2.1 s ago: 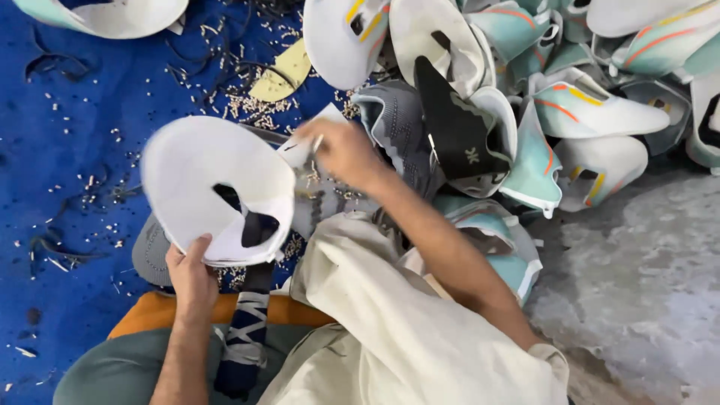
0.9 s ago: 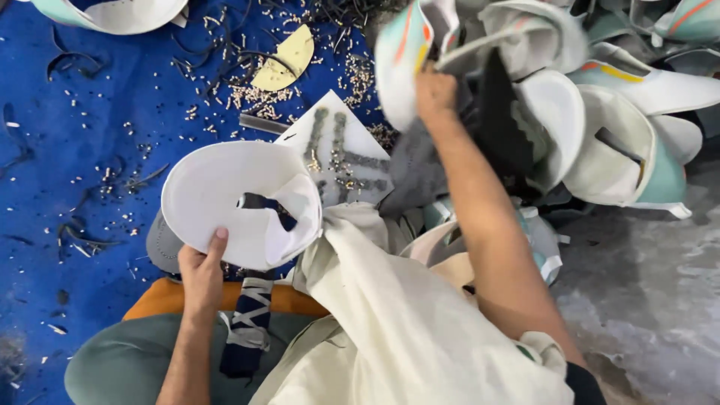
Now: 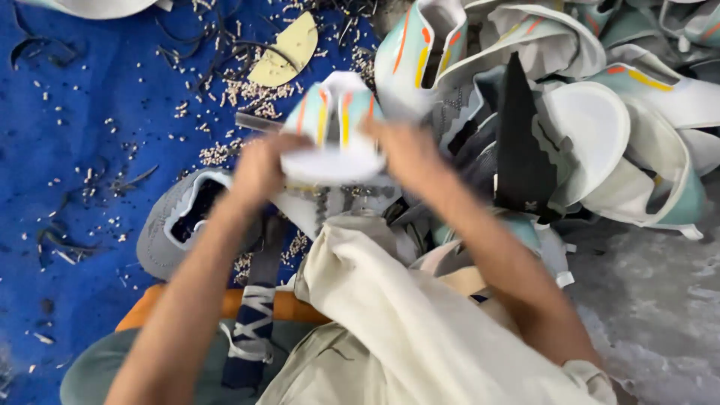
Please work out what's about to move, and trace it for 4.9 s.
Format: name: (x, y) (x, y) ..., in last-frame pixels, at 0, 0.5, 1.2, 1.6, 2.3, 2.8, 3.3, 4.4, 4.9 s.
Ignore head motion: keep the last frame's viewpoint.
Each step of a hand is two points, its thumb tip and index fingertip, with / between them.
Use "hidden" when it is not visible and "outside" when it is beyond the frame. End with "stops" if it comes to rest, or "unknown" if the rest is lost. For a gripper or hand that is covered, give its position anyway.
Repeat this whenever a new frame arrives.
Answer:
white and teal shoe upper with orange stripes: (333, 133) (329, 160) (315, 186) stops
flat metal bar with cloth-wrapped handle: (259, 295) (259, 295) (268, 348) (274, 402) (276, 403) (291, 294) (299, 300) (297, 290) (283, 268)
small metal hole punch: hidden hidden (340, 155) (325, 168) (330, 152) (324, 165) hidden (346, 126) (364, 122)
left hand: (285, 164)/(308, 143) (305, 225)/(321, 196) (273, 344)/(232, 295) (272, 383)/(231, 322) (287, 307)/(254, 289) (299, 277)/(271, 258) (305, 270)/(281, 263) (308, 262)/(279, 250) (310, 257)/(278, 241)
right hand: (374, 135)/(361, 126) (367, 209)/(351, 176) (333, 164)/(331, 162) (323, 177)/(319, 173) (328, 144)/(320, 152) (324, 172)/(316, 169) (329, 164)/(325, 160) (345, 120)/(340, 119) (344, 140)/(341, 139)

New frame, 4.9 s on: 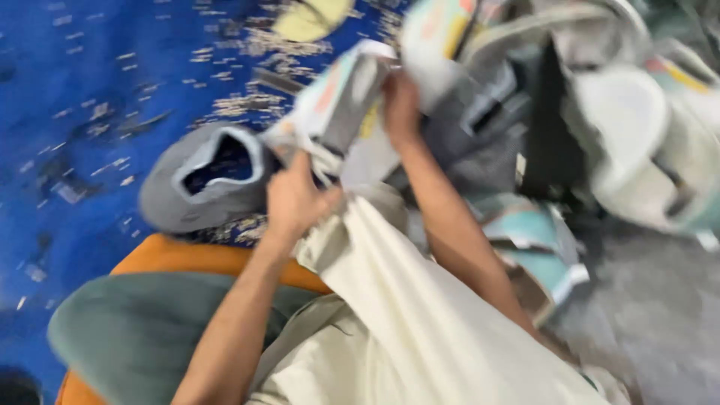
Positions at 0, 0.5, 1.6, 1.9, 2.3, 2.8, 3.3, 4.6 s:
flat metal bar with cloth-wrapped handle: (335, 135) (324, 167) (272, 179) (232, 142) (292, 150) (294, 141) (298, 138) (270, 249)
small metal hole punch: (417, 59) (437, 57) (325, 105) (349, 64) (349, 77) (357, 65) (374, 46) (436, 82)
left hand: (339, 188)/(309, 167) (336, 210)/(319, 192) (299, 200)/(278, 181) (291, 207)/(254, 181) (308, 184)/(283, 171) (314, 178)/(286, 162) (315, 176)/(292, 160) (271, 256)/(246, 241)
right hand: (389, 82)/(386, 81) (437, 43)/(426, 48) (325, 111)/(321, 96) (343, 61)/(341, 66) (340, 87)/(337, 83) (353, 60)/(348, 59) (368, 34)/(359, 42) (438, 70)/(432, 61)

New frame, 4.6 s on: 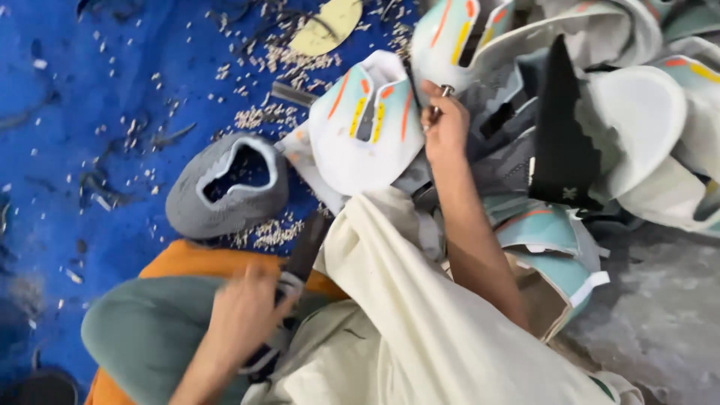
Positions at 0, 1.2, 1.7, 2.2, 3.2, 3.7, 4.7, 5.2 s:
white and teal shoe upper with orange stripes: (459, 40) (450, 40) (400, 53) (345, 157) (355, 101) (363, 133) stops
flat metal bar with cloth-wrapped handle: (292, 279) (299, 286) (299, 286) (299, 286) (299, 286) (295, 269) (208, 317) (269, 189)
small metal hole punch: (440, 104) (461, 44) (454, 41) hidden hidden (423, 126) (360, 131) (380, 108)
right hand: (441, 93)/(433, 85) (452, 48)/(480, 10) (427, 48)/(445, 20) (398, 193)/(383, 137) (391, 159)/(386, 133) (406, 129)/(403, 129) (357, 138)/(345, 126) (373, 108)/(368, 111)

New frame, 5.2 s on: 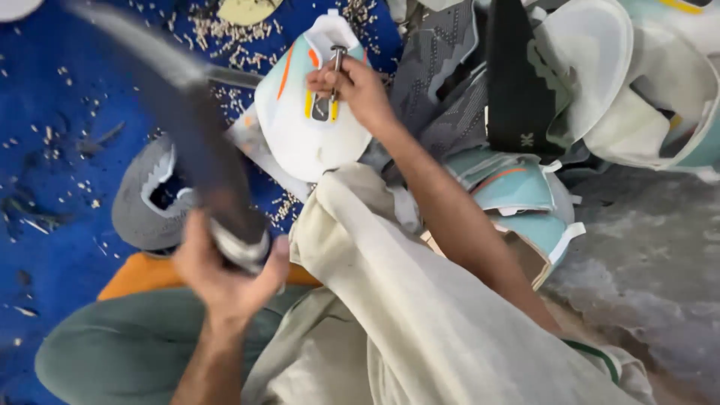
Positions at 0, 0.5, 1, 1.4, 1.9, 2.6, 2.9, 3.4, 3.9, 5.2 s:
flat metal bar with cloth-wrapped handle: (208, 169) (283, 153) (282, 145) (285, 152) (299, 136) (274, 172) (176, 196) (250, 170) (258, 160) (182, 283)
small metal hole punch: (336, 72) (355, 46) (354, 44) (338, 61) (355, 52) (379, 39) (295, 82) (321, 66) (317, 56) (311, 44)
left hand: (286, 237)/(246, 212) (308, 203)/(273, 186) (306, 197)/(275, 183) (303, 188)/(275, 178) (309, 188)/(274, 162) (297, 205)/(270, 196) (269, 256)/(216, 231) (283, 214)/(253, 202) (285, 199)/(256, 184) (287, 193)/(243, 176)
right hand: (329, 72)/(324, 77) (343, 57)/(340, 64) (347, 41)/(339, 52) (335, 61)/(324, 56) (328, 66)/(325, 58) (372, 30)/(357, 31) (288, 93)/(288, 96) (308, 71)/(302, 73) (304, 57)/(299, 60) (303, 47)/(301, 48)

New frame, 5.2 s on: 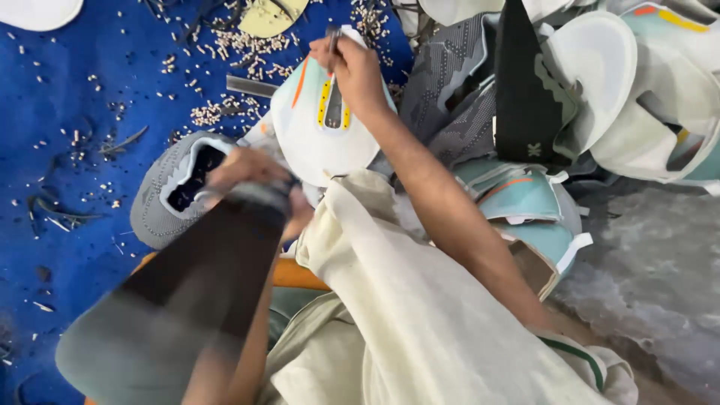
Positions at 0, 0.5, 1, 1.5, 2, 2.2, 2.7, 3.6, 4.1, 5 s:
white and teal shoe upper with orange stripes: (328, 110) (328, 110) (328, 110) (280, 112) hidden hidden hidden hidden hidden hidden
grey knit shoe upper with light blue collar: (180, 186) (180, 186) (180, 186) (180, 186) (180, 186) (161, 203) (290, 215) (348, 106) (327, 126) (327, 126)
flat metal bar with cloth-wrapped handle: (202, 276) (140, 276) (277, 256) (282, 284) (282, 284) (282, 284) (282, 284) (282, 284) (282, 284) (223, 316)
small metal hole punch: (333, 47) (339, 27) (415, 44) (377, 55) (335, 171) (330, 197) hidden hidden (373, 141) (338, 139)
left hand: (304, 194)/(263, 175) (295, 206)/(242, 180) (292, 283)/(257, 278) (266, 195)/(204, 145) (214, 195)/(182, 172) (241, 207)/(221, 186) (244, 194)/(249, 172) (307, 186)/(330, 151) (301, 252)/(300, 215) (293, 266)/(251, 227)
right hand: (325, 50)/(323, 51) (328, 27)/(326, 30) (410, 38)/(399, 37) (341, 64)/(355, 52) (320, 174)/(314, 179) (313, 207)/(307, 193) (314, 221)/(280, 205) (380, 180)/(363, 138) (368, 152)/(360, 130) (332, 144)/(324, 128)

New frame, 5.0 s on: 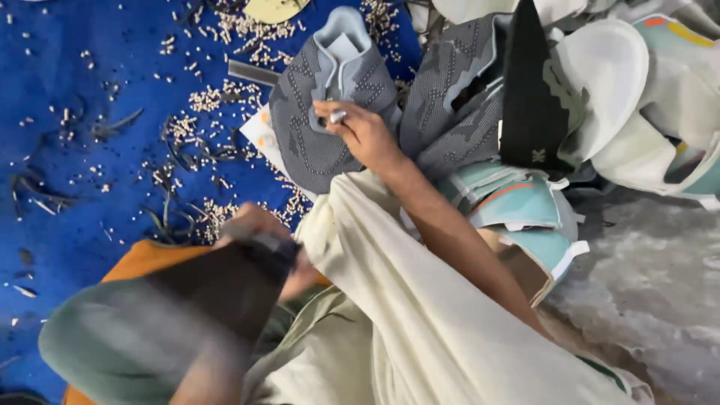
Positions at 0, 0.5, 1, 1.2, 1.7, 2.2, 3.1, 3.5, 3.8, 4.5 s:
flat metal bar with cloth-wrapped handle: (214, 298) (146, 301) (238, 153) (200, 301) (203, 280) (142, 260) (169, 321) (274, 168) (160, 323) (156, 219)
small metal hole punch: (336, 117) (350, 75) (354, 52) (343, 68) (342, 56) (363, 36) (348, 51) (365, 46) (341, 53) (312, 84)
left hand: (288, 248)/(244, 205) (285, 253)/(236, 225) (294, 217)/(258, 194) (303, 212)/(269, 193) (307, 212)/(268, 190) (300, 227)/(241, 198) (310, 242)/(258, 218) (299, 211)/(269, 197) (304, 258)/(242, 222) (268, 271)/(220, 242)
right hand: (330, 122)/(322, 105) (339, 78)/(335, 80) (349, 50)/(345, 51) (334, 77)/(333, 75) (336, 61)/(334, 59) (350, 38)/(347, 39) (340, 59)/(340, 58) (361, 42)/(355, 44) (334, 62)/(331, 64) (302, 85)/(301, 85)

